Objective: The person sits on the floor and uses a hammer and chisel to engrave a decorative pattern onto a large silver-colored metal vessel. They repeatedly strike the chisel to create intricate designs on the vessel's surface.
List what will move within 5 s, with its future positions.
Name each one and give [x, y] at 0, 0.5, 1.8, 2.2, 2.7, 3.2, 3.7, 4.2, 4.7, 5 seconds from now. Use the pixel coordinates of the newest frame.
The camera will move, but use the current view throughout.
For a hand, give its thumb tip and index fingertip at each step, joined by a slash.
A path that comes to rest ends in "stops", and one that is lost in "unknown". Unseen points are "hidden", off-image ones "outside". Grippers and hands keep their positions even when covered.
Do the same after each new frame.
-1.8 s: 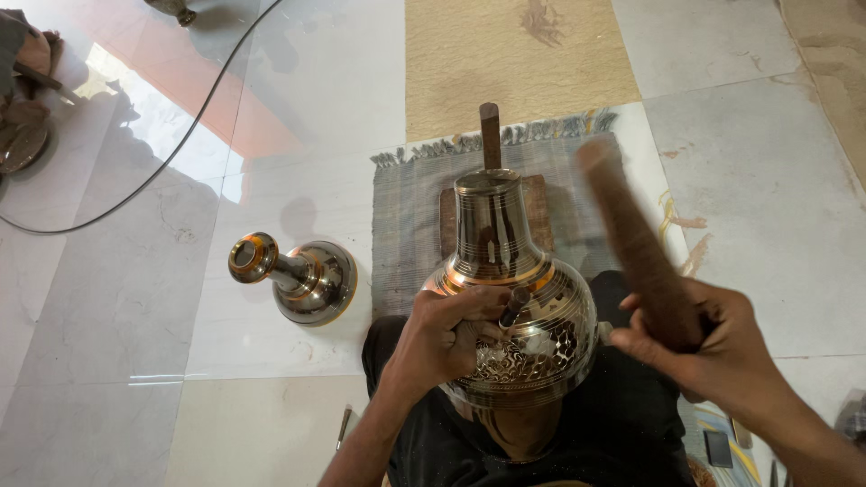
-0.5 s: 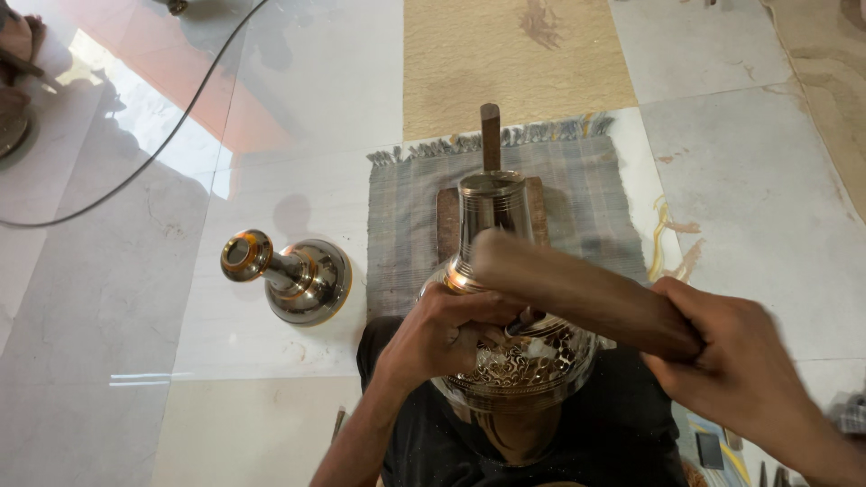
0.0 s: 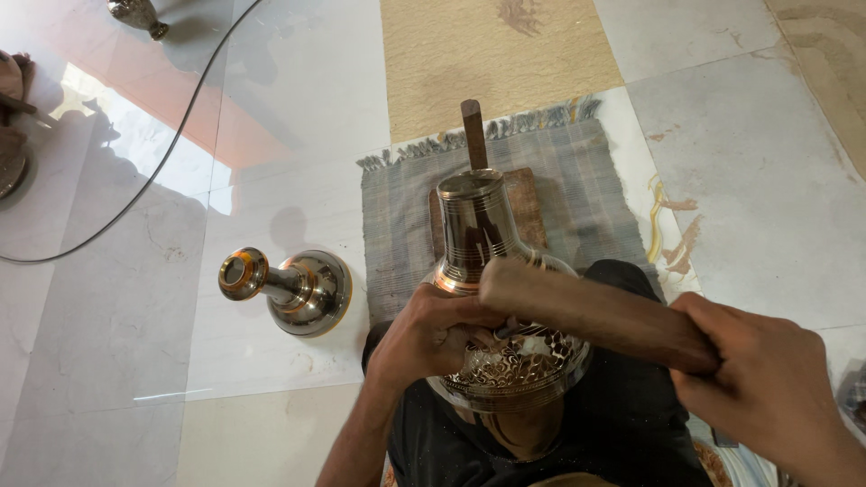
wooden mallet stick: [598, 317] [616, 347] [669, 322] [654, 354] [624, 366] [651, 356] [662, 375] [714, 391] [698, 383] [682, 376]
small dark metal chisel: [503, 329] hidden [431, 291] [349, 420] [526, 343] [570, 372] [567, 373] [580, 383] [593, 384] [588, 376]
large engraved silver vessel: [501, 300] [501, 300] [495, 304] [495, 304] [486, 304] [483, 293] [484, 292] [487, 291] [496, 299] [497, 295]
left hand: [464, 328]/[508, 313] [466, 325]/[512, 316] [447, 309]/[451, 306] [369, 428]/[348, 423] [492, 357]/[520, 324] [503, 359]/[570, 356] [507, 363]/[574, 356] [512, 368]/[574, 366] [513, 374]/[583, 358] [507, 380]/[583, 354]
right hand: [678, 377]/[682, 338] [694, 404]/[697, 348] [643, 381]/[660, 368] [616, 424]/[624, 401] [598, 439]/[613, 411] [631, 428]/[651, 409] [657, 428]/[672, 398] [658, 418]/[675, 433] [652, 436]/[669, 417] [651, 440]/[668, 422]

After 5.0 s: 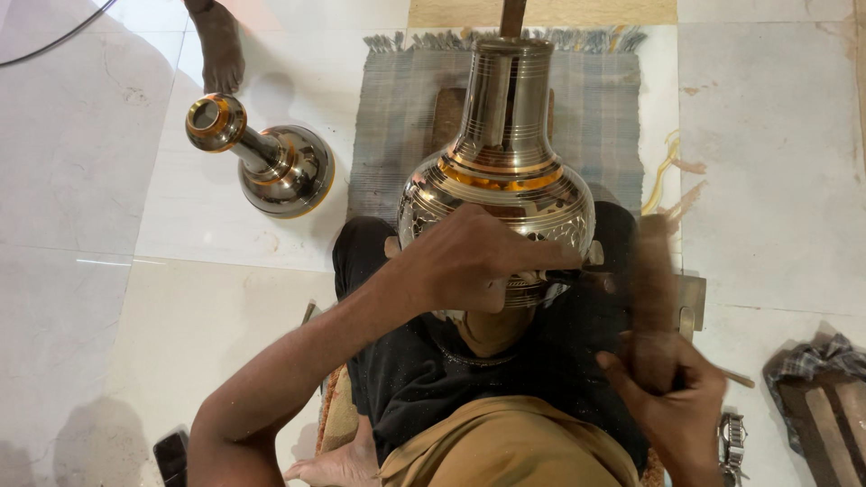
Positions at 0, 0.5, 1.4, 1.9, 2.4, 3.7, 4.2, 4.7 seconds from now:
wooden mallet stick: [654, 308] [680, 317] [743, 337] [649, 313] [646, 329] [792, 301] [628, 298] [606, 313]
small dark metal chisel: [575, 279] [578, 278] [582, 289] [584, 294] [584, 294] [563, 277] hidden hidden
large engraved silver vessel: [498, 200] [492, 195] [490, 202] [496, 204] [493, 212] stops
left hand: [493, 273]/[578, 255] [500, 268]/[573, 261] [506, 260]/[580, 266] [513, 267]/[583, 273] [506, 275]/[582, 270] [491, 284]/[544, 261] [489, 291]/[551, 263] [504, 285]/[564, 260]
right hand: [607, 359]/[627, 347] [654, 345]/[662, 331] [637, 333]/[652, 336] [636, 354]/[648, 338] [641, 383]/[648, 345] [672, 303]/[687, 297] [652, 351]/[658, 317] [649, 370]/[650, 332]

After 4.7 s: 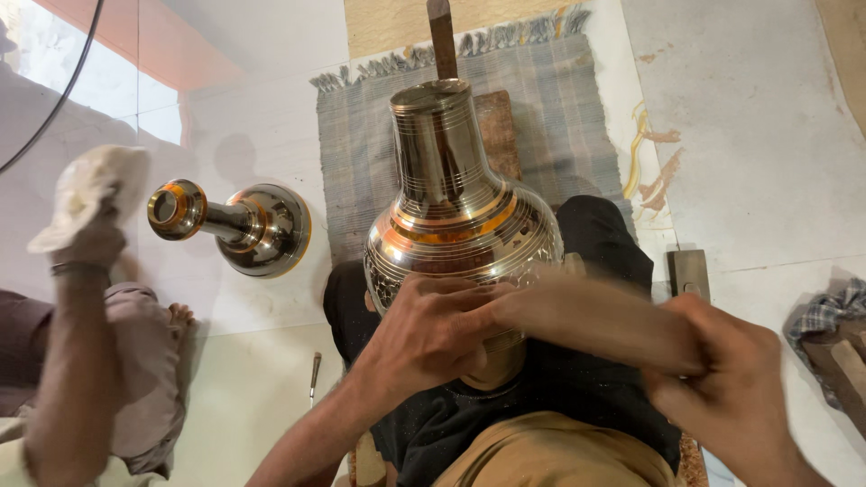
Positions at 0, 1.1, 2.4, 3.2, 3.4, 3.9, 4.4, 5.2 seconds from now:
wooden mallet stick: [602, 319] [734, 295] [666, 285] [625, 296] [629, 293] [629, 294] [646, 307] [645, 311]
small dark metal chisel: hidden [551, 300] [541, 285] [545, 297] [546, 300] [551, 296] [546, 293] [543, 290]
left hand: [481, 326]/[533, 296] [468, 315]/[534, 279] [470, 317]/[523, 270] [479, 342]/[534, 276] [488, 341]/[533, 279] [478, 320]/[543, 269] [476, 313]/[545, 269] [477, 316]/[538, 269]
right hand: [657, 373]/[650, 333] [674, 355]/[678, 334] [699, 331]/[700, 275] [675, 342]/[687, 295] [669, 344]/[677, 299] [646, 347]/[645, 312] [683, 349]/[694, 315] [669, 366]/[679, 337]

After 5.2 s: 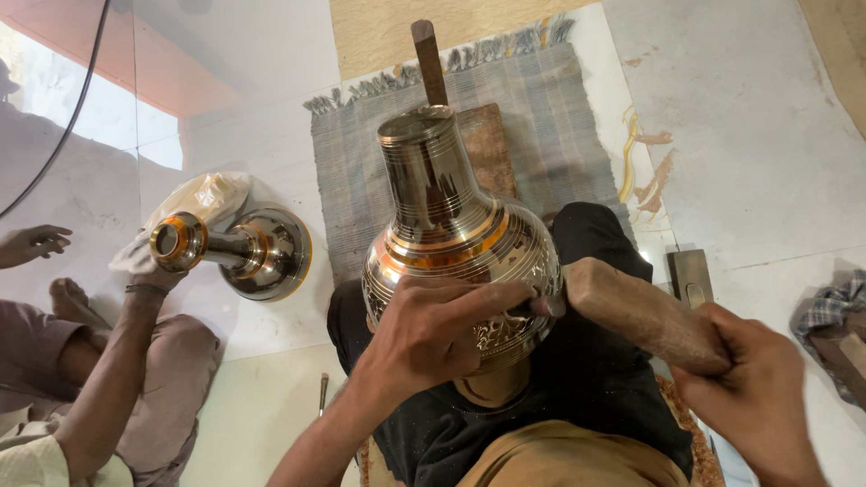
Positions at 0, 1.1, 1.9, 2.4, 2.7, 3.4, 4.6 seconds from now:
wooden mallet stick: [645, 317] [629, 309] [645, 311] [706, 332] [656, 320] [646, 287] [771, 261]
small dark metal chisel: [533, 308] [525, 300] [542, 306] [551, 308] [543, 292] [538, 282] [548, 277]
left hand: [470, 338]/[525, 289] [462, 337]/[526, 276] [468, 332]/[536, 279] [465, 325]/[540, 285] [461, 317]/[535, 272] [458, 308]/[525, 269] [464, 303]/[533, 263]
right hand: [674, 371]/[681, 341] [675, 353]/[682, 307] [670, 365]/[682, 340] [668, 356]/[675, 343] [685, 379]/[688, 349] [686, 351]/[690, 325] [663, 314]/[677, 309]

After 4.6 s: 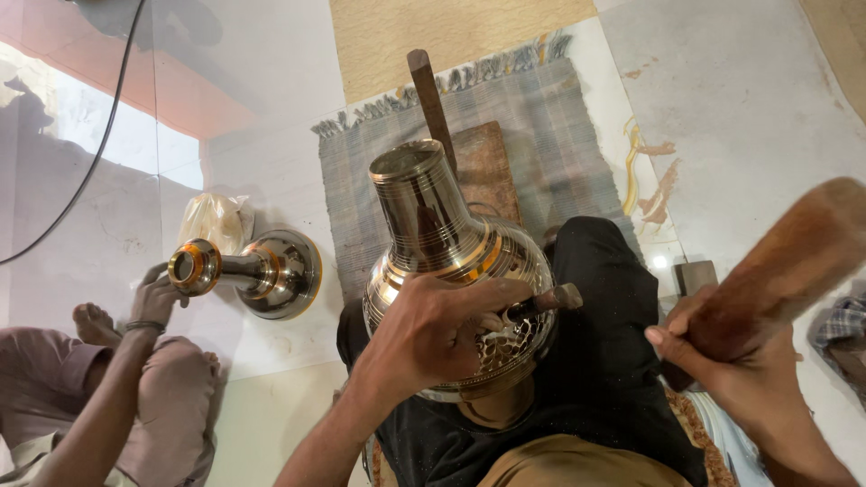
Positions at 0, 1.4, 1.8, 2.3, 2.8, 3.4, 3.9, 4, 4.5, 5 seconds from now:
wooden mallet stick: [769, 281] [637, 322] [655, 329] [600, 315] [531, 292] [455, 276] [451, 282] [453, 301] [423, 239] [416, 260]
small dark metal chisel: [539, 303] [533, 319] [529, 295] [450, 317] [471, 326] [472, 331] [472, 336] [470, 333] [459, 318] [460, 322]
left hand: [458, 329]/[523, 290] [462, 329]/[536, 302] [471, 316]/[517, 289] [465, 333]/[454, 301] [450, 342]/[458, 308] [455, 349]/[459, 312] [450, 345]/[458, 312] [446, 348]/[450, 310] [444, 344]/[444, 306] [440, 351]/[434, 307]
right hand: [662, 334]/[676, 329] [680, 392]/[681, 346] [673, 386]/[686, 359] [591, 411]/[601, 368] [648, 389]/[628, 318] [610, 359]/[598, 307] [614, 363]/[578, 298] [611, 361]/[561, 292] [572, 335]/[557, 287] [591, 319]/[563, 290]

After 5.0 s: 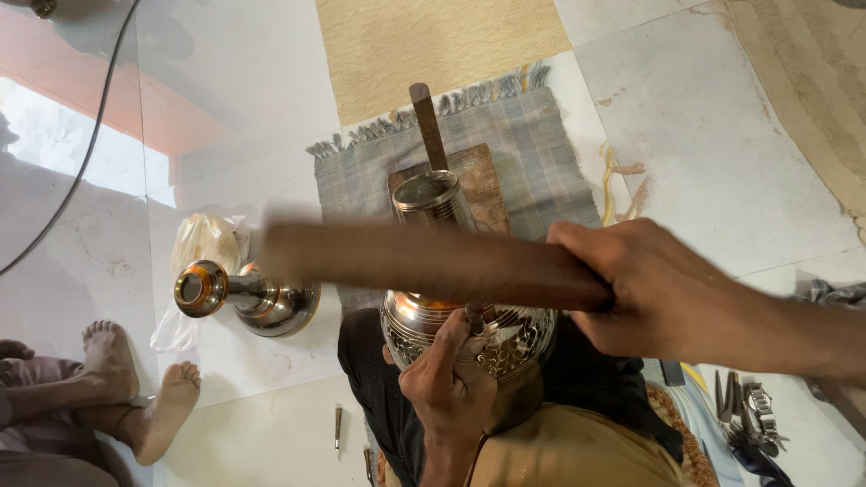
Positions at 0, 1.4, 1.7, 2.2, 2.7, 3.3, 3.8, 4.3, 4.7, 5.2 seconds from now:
wooden mallet stick: [436, 264] [461, 276] [473, 291] [457, 210] [458, 284] [442, 267] [464, 264] [426, 293] [403, 269] [404, 269]
small dark metal chisel: [475, 321] [485, 320] [484, 325] [479, 303] [478, 320] [480, 314] [468, 316] [456, 322] [451, 313] [456, 313]
left hand: [455, 350]/[452, 308] [462, 345]/[469, 301] [464, 351]/[469, 303] [459, 340]/[467, 297] [460, 345]/[460, 294] [460, 346]/[464, 298] [446, 349]/[453, 306] [449, 338]/[443, 310] [445, 337]/[434, 309] [449, 346]/[438, 301]
right hand: [598, 312]/[572, 287] [584, 323]/[561, 287] [599, 308]/[573, 274] [581, 300]/[561, 269] [584, 300]/[556, 260] [583, 308]/[556, 273] [568, 304]/[544, 264] [579, 304]/[536, 263] [558, 291]/[522, 260] [555, 302]/[530, 268]

